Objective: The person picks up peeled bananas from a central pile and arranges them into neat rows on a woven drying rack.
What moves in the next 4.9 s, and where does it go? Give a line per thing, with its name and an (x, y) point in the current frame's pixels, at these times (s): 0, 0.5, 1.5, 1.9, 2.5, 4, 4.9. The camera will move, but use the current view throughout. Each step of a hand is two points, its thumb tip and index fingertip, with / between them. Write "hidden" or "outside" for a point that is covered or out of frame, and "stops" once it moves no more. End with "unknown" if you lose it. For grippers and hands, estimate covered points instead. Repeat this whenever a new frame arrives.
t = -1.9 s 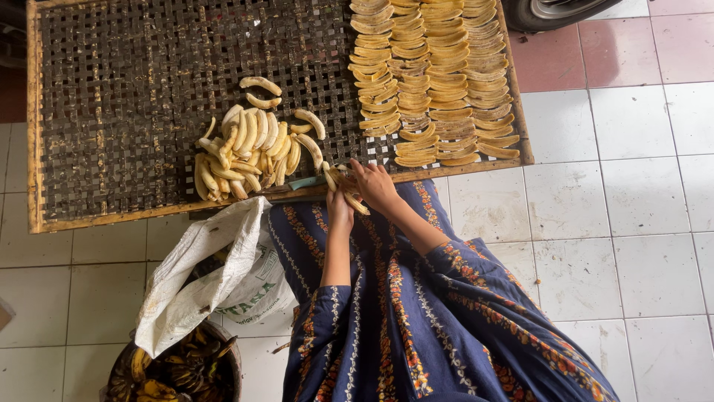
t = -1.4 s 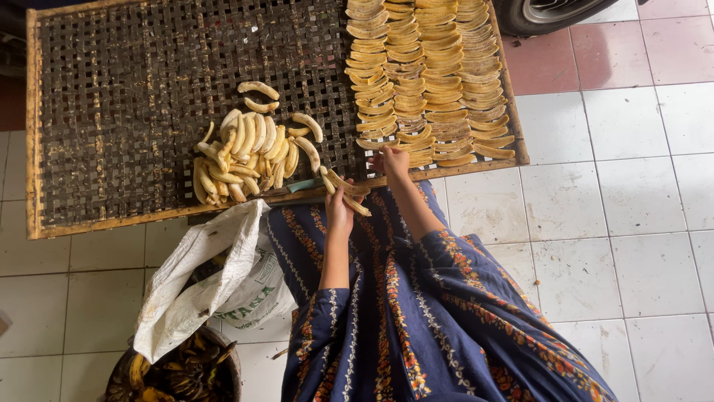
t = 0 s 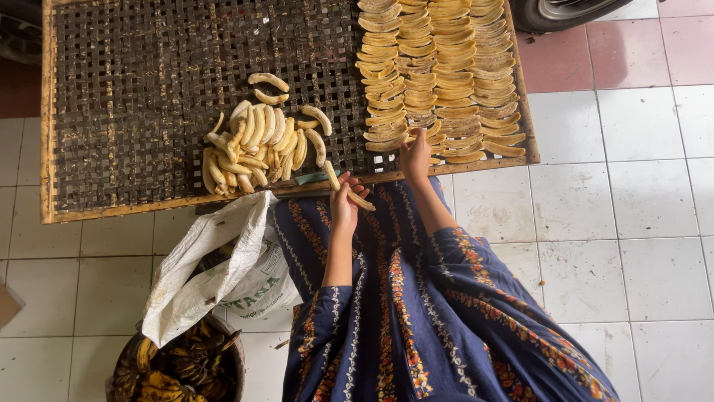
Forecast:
banana slice: (360, 201) (359, 196) (385, 152) stops
banana slice: (331, 175) (330, 172) (344, 167) (379, 176) (392, 171) stops
peeled banana piece: (317, 146) (317, 146) (317, 146) (317, 146) (313, 136) (352, 171) (367, 128)
peeled banana piece: (319, 117) (319, 117) (319, 117) (319, 117) (319, 117) (342, 175) (327, 151)
left hand: (345, 182)/(348, 172) (344, 180)/(347, 170) (358, 182)/(362, 180) (367, 188)/(367, 179) (330, 150)/(321, 134) (354, 178)/(355, 168) (339, 156)/(339, 150)
right hand: (402, 144)/(411, 135) (428, 154)/(431, 157) (387, 161)/(390, 154) (381, 170)/(382, 176) (402, 159)/(415, 147) (360, 188)/(360, 170) (369, 131)/(366, 132)

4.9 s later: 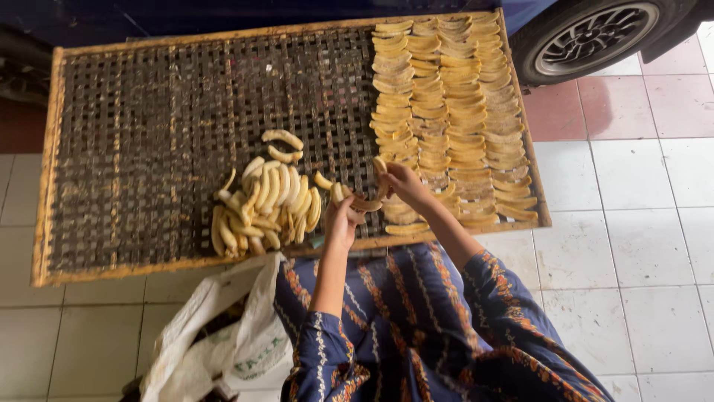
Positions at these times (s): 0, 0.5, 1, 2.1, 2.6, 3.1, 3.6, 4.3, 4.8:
peeled banana piece: (380, 173) (369, 66) (370, 40) hidden hidden hidden hidden hidden hidden
banana slice: (367, 205) (360, 184) (356, 182) hidden hidden hidden hidden hidden hidden
peeled banana piece: (338, 193) (340, 186) (334, 182) (325, 147) (314, 151) (320, 158) (315, 149) (315, 110) (368, 72)
banana slice: hidden hidden hidden hidden hidden (330, 160) (371, 81) hidden hidden
brown-spotted peeled banana piece: (283, 136) (283, 136) (283, 136) (283, 136) (283, 136) (283, 136) (283, 136) (283, 136) (295, 126)
left hand: (349, 198)/(349, 192) (346, 181)/(343, 176) (341, 181)/(338, 177) (330, 160)/(326, 156) (328, 166)/(325, 168) (334, 163)/(331, 162) (322, 159)/(323, 155) (320, 129)/(316, 125) (294, 149)/(294, 145)
right hand: (380, 174)/(377, 173) (375, 70)/(374, 73) (375, 57)/(377, 55) (382, 65)/(383, 72) (334, 163)/(323, 149) (338, 157)/(337, 155) (369, 72)/(369, 77) (335, 104)/(334, 113) (376, 69)/(381, 75)

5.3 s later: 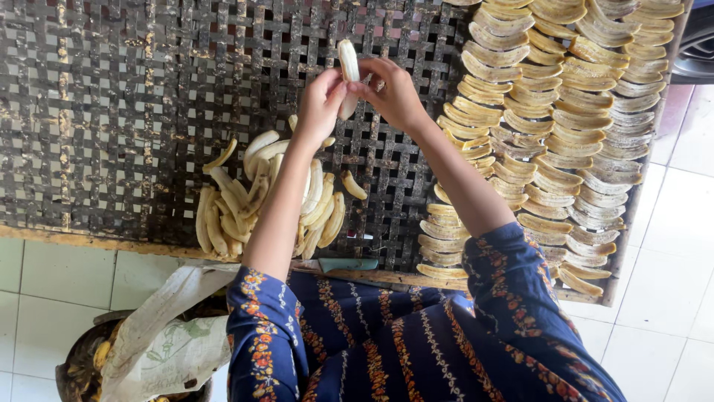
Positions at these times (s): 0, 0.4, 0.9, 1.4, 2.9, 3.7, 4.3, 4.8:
brown-spotted peeled banana piece: (348, 65) (339, 83) (341, 84) (391, 73) (454, 29) hidden hidden hidden
banana slice: hidden (403, 28) (451, 6) (461, 5) (461, 5) hidden hidden hidden
peeled banana piece: (297, 125) (297, 125) (297, 125) (297, 125) (326, 143) (346, 158) (349, 133) (456, 39)
short banana piece: (354, 186) (354, 186) (354, 186) (354, 186) (354, 186) (354, 186) (354, 186) (371, 178)
left hand: (346, 85)/(349, 78) (349, 93)/(354, 88) (344, 106)/(344, 93) (357, 119)/(352, 95) (346, 135)/(344, 131) (341, 148)/(342, 142) (357, 155)/(349, 137) (363, 175)/(367, 167)
right hand: (351, 87)/(352, 67) (414, 42)/(416, 32) (455, 7)/(454, 5) (402, 69)/(394, 78) (355, 142)/(355, 138) (456, 29)/(445, 32) (380, 124)/(371, 125) (469, 41)/(483, 28)

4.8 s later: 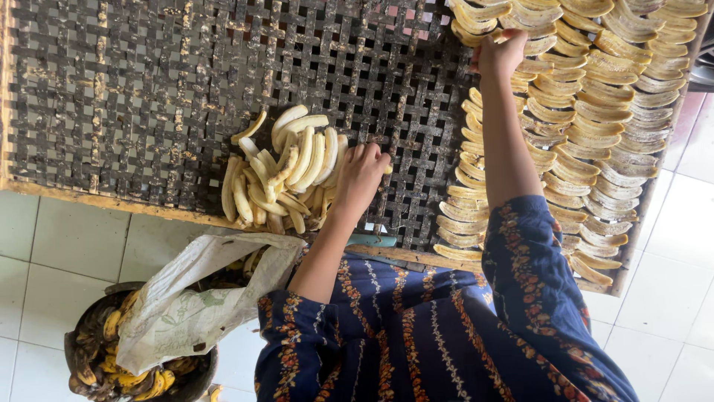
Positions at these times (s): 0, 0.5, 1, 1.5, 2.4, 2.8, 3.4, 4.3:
short banana piece: (386, 169) (376, 143) (377, 168) (382, 160) stops
handful of peeled bananas: hidden hidden (320, 151) (331, 145) (320, 146) (297, 163) (340, 180) (356, 179)
left hand: (377, 167)/(381, 159) (378, 160)/(376, 146) (337, 172)/(305, 137) (337, 151)/(323, 118) (337, 160)/(325, 150) (308, 159)/(300, 136) (345, 178)/(341, 161) (341, 156)/(349, 147)
right hand: (486, 44)/(500, 32) (388, 166)/(383, 154) (384, 182)/(383, 166) (398, 202)/(395, 184) (383, 211)/(379, 196) (379, 214)/(376, 200) (364, 203)/(365, 181) (465, 43)/(453, 47)

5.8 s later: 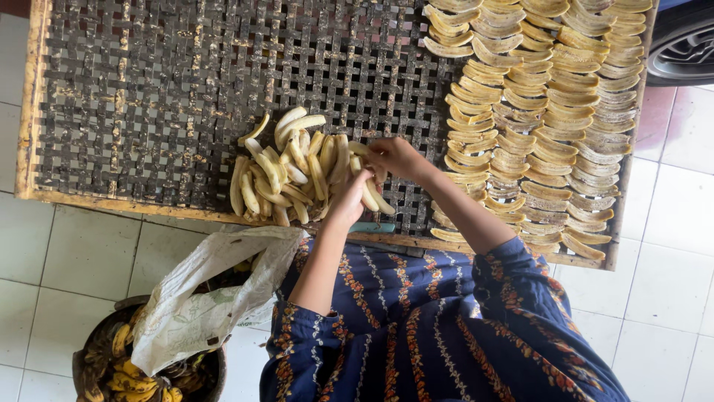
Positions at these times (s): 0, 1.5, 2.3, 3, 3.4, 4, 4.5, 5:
handful of peeled bananas: (368, 188) (349, 170) (349, 172) (348, 172) (347, 173) (344, 176) (348, 174) (348, 169)
banana slice: (363, 150) (441, 61) stops
banana slice: hidden hidden (363, 166) (362, 165) (361, 165) (358, 165) (421, 84) (425, 81)
left hand: (371, 172)/(371, 163) (359, 159)/(350, 146) (346, 164)/(340, 149) (348, 162)/(343, 148) (347, 163)/(342, 149) (345, 162)/(341, 149) (336, 157)/(345, 151) (340, 159)/(348, 147)
right hand: (369, 154)/(366, 154) (369, 167)/(365, 161) (435, 79)/(428, 81) (440, 84)/(442, 77) (428, 83)/(439, 60) (378, 168)/(369, 158) (435, 85)/(434, 78) (443, 87)/(442, 81)

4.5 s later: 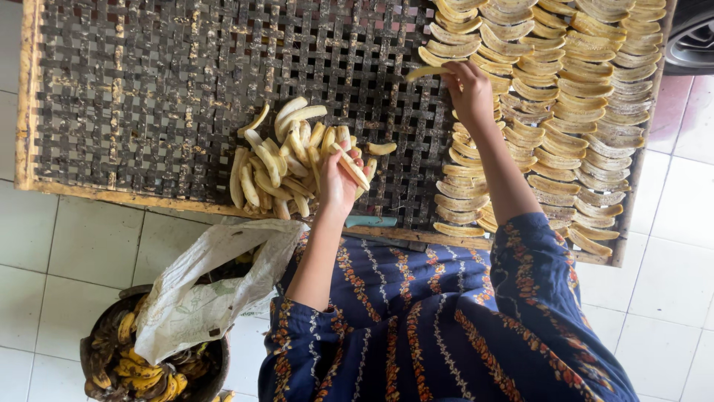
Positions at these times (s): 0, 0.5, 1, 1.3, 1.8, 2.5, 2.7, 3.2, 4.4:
handful of peeled bananas: (351, 168) (352, 162) (354, 153) (359, 155) (340, 157) (365, 155) (362, 154) (425, 88) (432, 88)
banana slice: hidden hidden hidden hidden (418, 105) (430, 77) stops
left hand: (338, 150)/(348, 143) (343, 153)/(351, 140) (350, 150)/(350, 142) (355, 151)/(354, 149) (354, 151)/(357, 147) (343, 144)/(358, 130) (349, 142)/(359, 126) (379, 160)/(380, 139) (380, 153)/(379, 144)
right hand: (444, 73)/(444, 66) (454, 75)/(453, 69) (442, 77)/(445, 70) (388, 150)/(382, 141) (419, 107)/(410, 114) (410, 104)/(406, 99) (371, 173)/(369, 150) (446, 99)/(429, 79) (430, 123)/(425, 125)

